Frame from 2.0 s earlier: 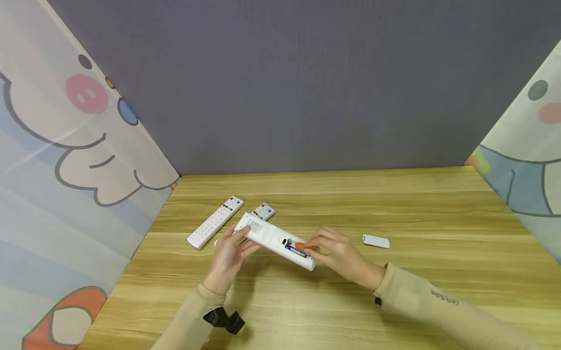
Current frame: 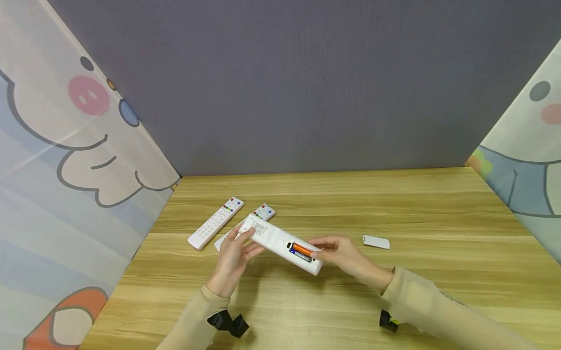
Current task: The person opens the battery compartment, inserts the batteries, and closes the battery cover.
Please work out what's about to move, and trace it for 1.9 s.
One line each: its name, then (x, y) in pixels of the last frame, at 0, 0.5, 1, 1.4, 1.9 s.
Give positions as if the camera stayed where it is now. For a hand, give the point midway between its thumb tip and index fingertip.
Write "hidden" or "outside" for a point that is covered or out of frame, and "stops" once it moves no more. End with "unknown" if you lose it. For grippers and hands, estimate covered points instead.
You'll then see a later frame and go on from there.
right hand: (310, 254) (312, 255) (314, 255) (320, 254) (340, 248)

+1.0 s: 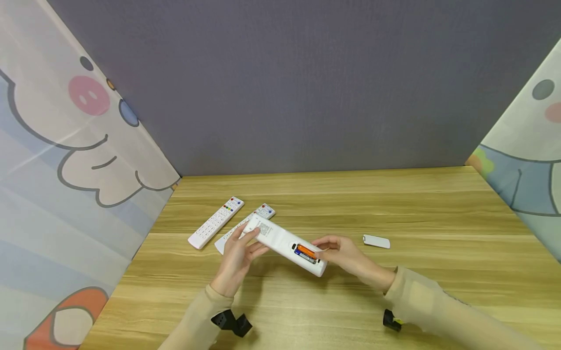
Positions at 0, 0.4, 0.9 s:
right hand: (314, 255) (320, 254) (340, 247)

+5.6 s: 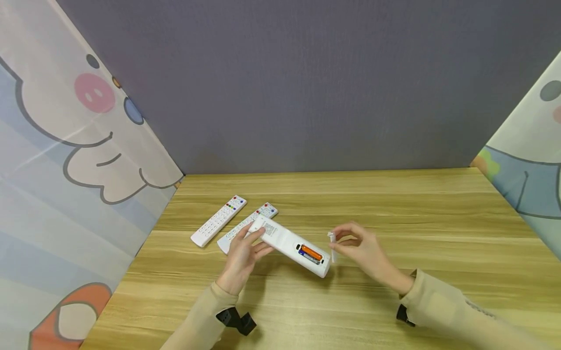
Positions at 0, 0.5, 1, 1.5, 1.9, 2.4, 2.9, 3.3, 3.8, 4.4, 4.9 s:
white battery cover: (333, 246) (325, 244) (321, 248) (319, 250) (320, 250) (318, 253) (318, 255) (317, 256) (316, 256) (315, 253) (315, 251)
right hand: (332, 243) (322, 247) (316, 251) (313, 253) (314, 253) (312, 257) (310, 261) (309, 264) (311, 267) (316, 264) (322, 268)

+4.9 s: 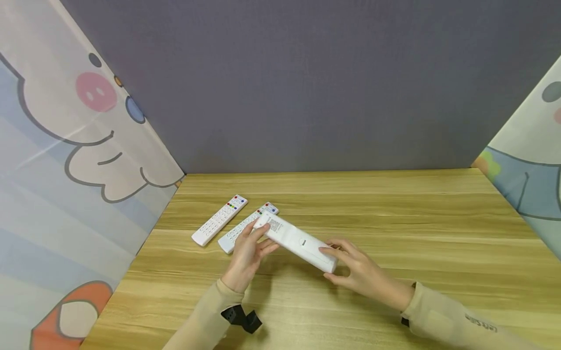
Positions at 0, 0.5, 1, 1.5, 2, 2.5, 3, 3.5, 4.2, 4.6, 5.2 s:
white remote control: (295, 243) (296, 238) (296, 234) (296, 231) (295, 230) (290, 233) (277, 236) (273, 238) (270, 242) (273, 245) (277, 248)
left hand: (264, 225) (263, 219) (267, 214) (271, 211) (276, 207) (281, 206) (281, 214) (286, 224) (288, 234) (291, 236) (294, 239)
right hand: (323, 267) (322, 268) (320, 264) (319, 262) (320, 264) (338, 262) (360, 261) (376, 253) (392, 248) stops

